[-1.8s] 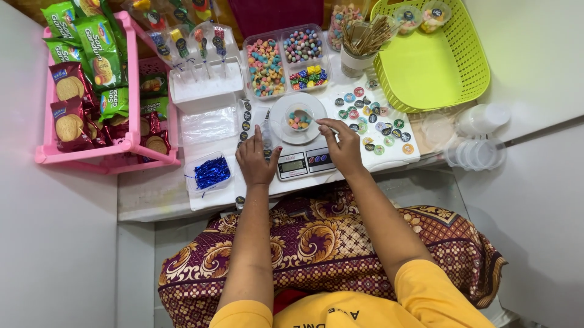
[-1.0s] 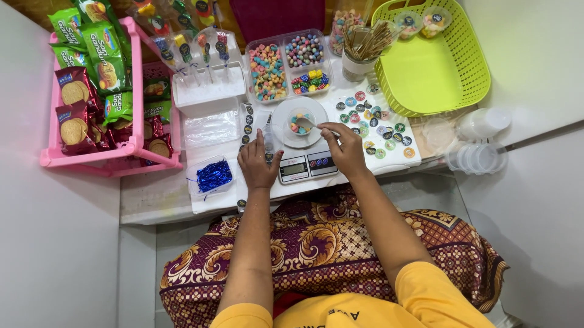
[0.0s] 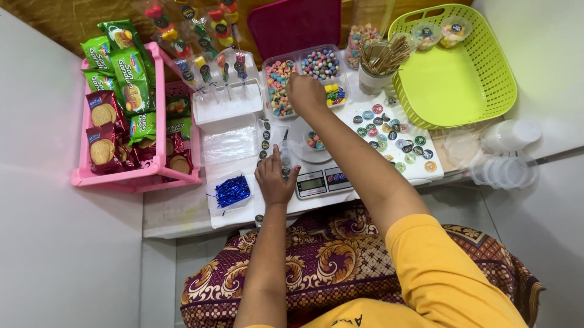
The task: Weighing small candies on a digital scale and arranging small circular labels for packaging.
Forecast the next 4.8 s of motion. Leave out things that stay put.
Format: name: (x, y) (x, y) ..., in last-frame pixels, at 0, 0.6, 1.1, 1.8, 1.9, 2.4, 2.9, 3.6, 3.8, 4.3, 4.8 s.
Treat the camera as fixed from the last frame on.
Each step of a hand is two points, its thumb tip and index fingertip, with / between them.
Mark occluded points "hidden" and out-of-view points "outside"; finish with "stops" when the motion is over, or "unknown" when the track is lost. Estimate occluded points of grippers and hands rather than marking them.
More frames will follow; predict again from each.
small metal spoon: hidden hidden (303, 93) (304, 95) (304, 97) (305, 94) (308, 96) (330, 143) (330, 142) (333, 142) (335, 138)
right hand: (290, 82)/(296, 85) (297, 85)/(297, 85) (309, 88)/(306, 89) (319, 87)/(311, 88) (313, 91)/(306, 93) (324, 86)/(317, 87) (335, 88)/(326, 89) (340, 146)/(334, 144) (342, 149)/(336, 146) (344, 146)/(337, 145) (346, 145)/(341, 143)

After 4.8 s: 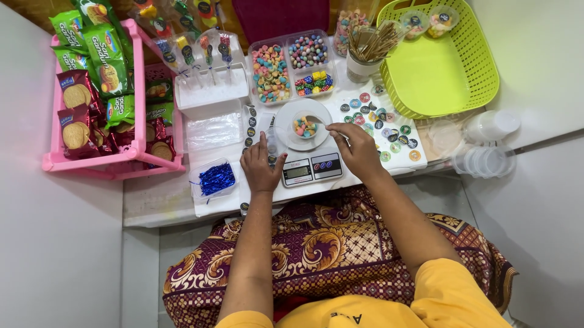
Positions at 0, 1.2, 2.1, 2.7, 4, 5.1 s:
small metal spoon: (321, 124) (316, 125) (296, 83) (295, 87) (317, 120) (284, 95)
right hand: (333, 131)/(327, 130) (323, 126)/(321, 123) (308, 75)/(302, 76) (312, 79)/(304, 81) (326, 123)/(321, 121) (291, 97)/(286, 94)

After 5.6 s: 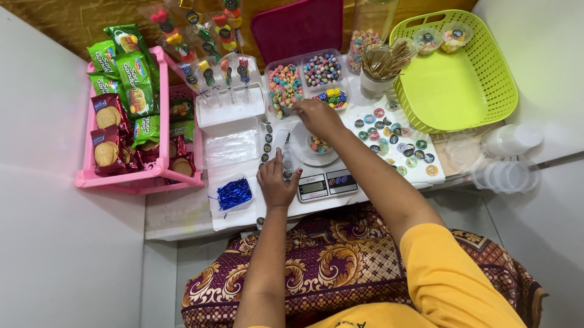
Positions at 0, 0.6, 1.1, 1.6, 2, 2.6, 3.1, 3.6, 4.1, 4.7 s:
small metal spoon: (290, 109) (290, 111) (293, 106) (295, 105) (299, 106) (308, 105) (334, 123) (336, 140) (340, 138) (340, 143)
right hand: (299, 112)/(295, 110) (294, 112)/(290, 110) (298, 103)/(295, 100) (302, 95)/(301, 95) (305, 97)/(302, 99) (326, 97)/(318, 98) (360, 116)/(351, 116) (346, 146)/(340, 144) (353, 144)/(346, 143) (351, 147)/(346, 146)

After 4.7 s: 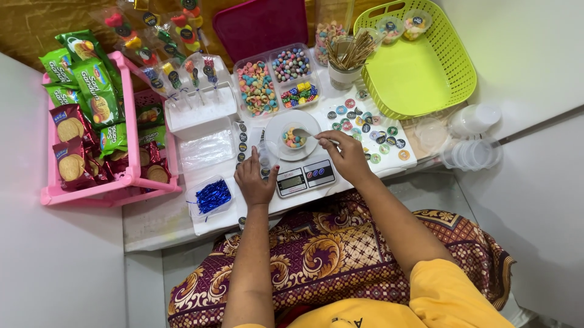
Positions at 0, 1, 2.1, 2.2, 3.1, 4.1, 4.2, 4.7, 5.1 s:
small metal spoon: (311, 136) (307, 136) (303, 144) (306, 138) (305, 135) (298, 109) (287, 102) (287, 111) (287, 111)
clear round plastic lid: (266, 153) (266, 153) (266, 153) (266, 153) (266, 153) (267, 158) (267, 154) (263, 157) (273, 163)
left hand: (279, 165)/(255, 146) (280, 164)/(255, 146) (279, 163)/(255, 145) (279, 163)/(255, 145) (280, 164)/(254, 145) (279, 164)/(253, 145) (279, 165)/(254, 145) (280, 168)/(252, 147) (286, 172)/(266, 151)
right hand: (322, 139)/(316, 138) (317, 142)/(311, 140) (312, 145)/(306, 145) (316, 141)/(312, 140) (316, 142)/(310, 141) (309, 114)/(305, 109) (295, 106)/(291, 100) (314, 122)/(316, 102) (346, 172)/(341, 165)

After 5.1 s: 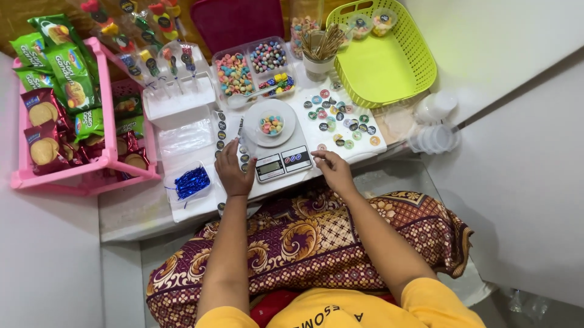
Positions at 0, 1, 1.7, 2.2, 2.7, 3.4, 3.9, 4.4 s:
small clear cup of candies: (271, 125) (271, 125) (271, 125) (276, 135) (278, 135) (281, 131) stops
clear round plastic lid: (244, 148) (245, 137) (278, 132) (278, 132) stops
left hand: (258, 159)/(238, 138) (257, 149)/(233, 112) (289, 145)/(274, 108) (291, 143)/(272, 109) (291, 143)/(271, 107) (270, 139)/(256, 121) (236, 162)/(233, 150) (235, 175)/(236, 164)
right hand: (316, 159)/(312, 153) (321, 160)/(315, 154) (315, 159)/(310, 152) (288, 125)/(286, 124) (288, 127)/(286, 127) (312, 127)/(309, 121) (356, 132)/(351, 128) (316, 154)/(310, 148)

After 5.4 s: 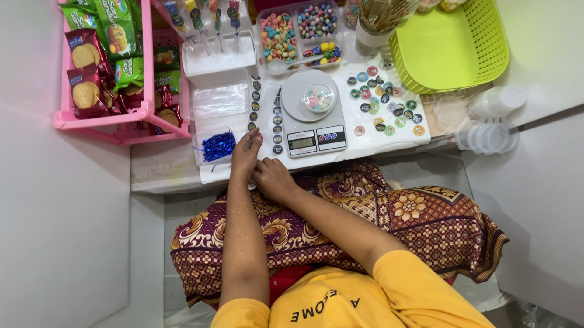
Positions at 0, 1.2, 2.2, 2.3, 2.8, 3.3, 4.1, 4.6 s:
left hand: (259, 138)/(256, 129) (270, 134)/(266, 123) (315, 101)/(315, 98) (315, 103)/(314, 95) (320, 109)/(302, 78) (320, 111)/(307, 88) (321, 111)/(304, 87) (284, 126)/(278, 111)
right hand: (253, 174)/(256, 175) (294, 142)/(294, 140) (326, 93)/(324, 91) (327, 88)/(324, 88) (317, 88)/(313, 86) (323, 92)/(319, 89) (338, 99)/(319, 84) (323, 134)/(340, 104)

